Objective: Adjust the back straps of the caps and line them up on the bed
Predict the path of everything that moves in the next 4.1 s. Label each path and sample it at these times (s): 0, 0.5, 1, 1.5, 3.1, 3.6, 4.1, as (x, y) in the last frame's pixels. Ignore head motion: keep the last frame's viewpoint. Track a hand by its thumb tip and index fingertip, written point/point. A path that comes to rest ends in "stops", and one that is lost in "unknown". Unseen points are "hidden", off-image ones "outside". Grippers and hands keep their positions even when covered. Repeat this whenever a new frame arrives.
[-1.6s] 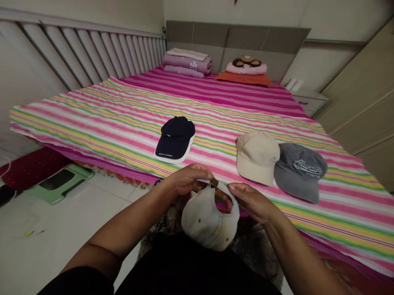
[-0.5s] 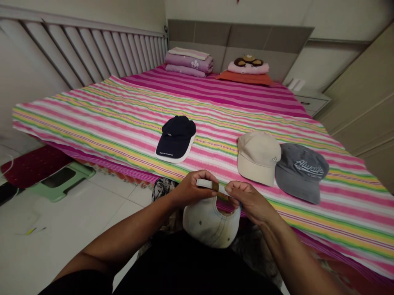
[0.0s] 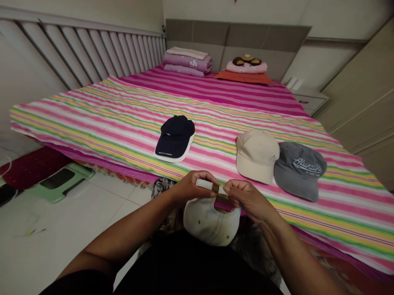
white cap with polo logo: (211, 220) (211, 219) (214, 217) (216, 216) (221, 159) (204, 153) (220, 169)
left hand: (216, 195)/(217, 185) (216, 189)/(217, 181) (215, 187)/(210, 175) (213, 179)/(212, 182) unknown
right hand: (224, 186)/(228, 195) (223, 186)/(230, 196) (226, 182)/(230, 191) (234, 175)/(237, 185) (219, 171)/(219, 160) (242, 162)/(237, 148) (247, 158)/(243, 153)

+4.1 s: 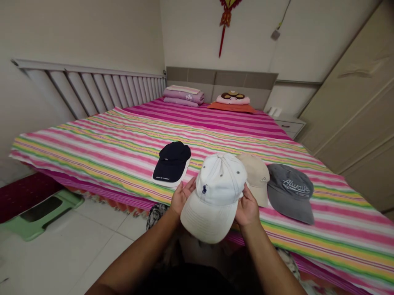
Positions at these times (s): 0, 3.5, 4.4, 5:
white cap with polo logo: (215, 193) (208, 219) (209, 186) (214, 168)
right hand: (240, 182)/(235, 177) (234, 198)/(222, 195) (221, 202)/(218, 201) (224, 184)/(225, 179)

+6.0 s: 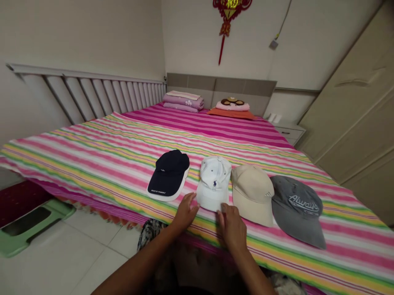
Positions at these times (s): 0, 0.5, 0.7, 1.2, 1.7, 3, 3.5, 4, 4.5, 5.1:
navy cap: (170, 171) (170, 171) (170, 172) (149, 156) (146, 165) (217, 231) (217, 256) (210, 279) (210, 283) (205, 277)
white CK cap: (182, 184) (182, 184) (181, 185) (162, 167) (157, 175) (146, 171) stops
left hand: (199, 205)/(197, 194) (158, 195)/(159, 195) (159, 189)/(158, 184) (136, 179)/(135, 175) (130, 182)/(129, 187) (174, 196)/(181, 205) (179, 210)/(182, 207) (201, 235)/(207, 222) (210, 233)/(209, 225) (213, 237)/(216, 221)
right hand: (220, 211)/(220, 206) (213, 236)/(212, 230) (212, 242)/(209, 236) (213, 243)/(208, 238) (211, 245)/(207, 243) (248, 227)/(236, 214) (262, 262)/(251, 250) (271, 266)/(266, 263) (243, 241)/(238, 236) (217, 227)/(221, 231)

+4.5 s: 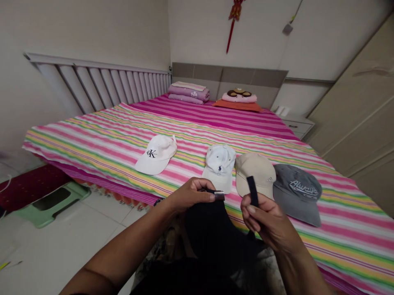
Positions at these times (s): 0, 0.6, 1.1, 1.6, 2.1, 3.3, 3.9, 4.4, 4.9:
navy cap: (215, 238) (212, 233) (208, 230) (209, 231) (209, 233) (208, 236) (206, 239) (204, 240) (204, 242)
left hand: (217, 199)/(216, 195) (219, 204)/(221, 193) (212, 189)/(214, 185) (212, 189)/(214, 186) (214, 193)/(214, 187) (216, 199)/(218, 192) (214, 203)/(214, 195) (209, 200)/(210, 193) (209, 200)/(209, 192)
right hand: (245, 205)/(241, 202) (223, 195)/(225, 200) (230, 194)/(233, 205) (225, 196)/(231, 205) (224, 195)/(228, 205) (219, 196)/(225, 206) (217, 198)/(219, 203) (216, 201)/(218, 204) (217, 200)/(219, 207)

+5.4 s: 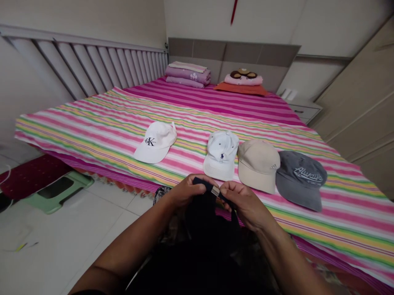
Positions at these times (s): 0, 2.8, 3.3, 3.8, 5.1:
navy cap: (209, 229) hidden (222, 192) (198, 156) hidden

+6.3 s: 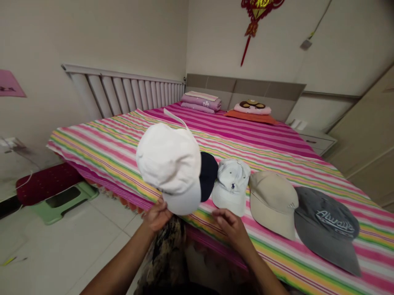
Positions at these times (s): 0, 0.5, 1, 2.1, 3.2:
white CK cap: (171, 166) (221, 230) (233, 236) (246, 275) (246, 277)
left hand: (168, 202)/(166, 193) (187, 203)/(197, 204) (196, 192)/(212, 203) (232, 224)/(227, 225) (250, 240)/(248, 226)
right hand: (217, 216)/(213, 216) (251, 207)/(229, 208) (280, 222)/(254, 221) (292, 259)/(284, 265) (256, 224)/(262, 238)

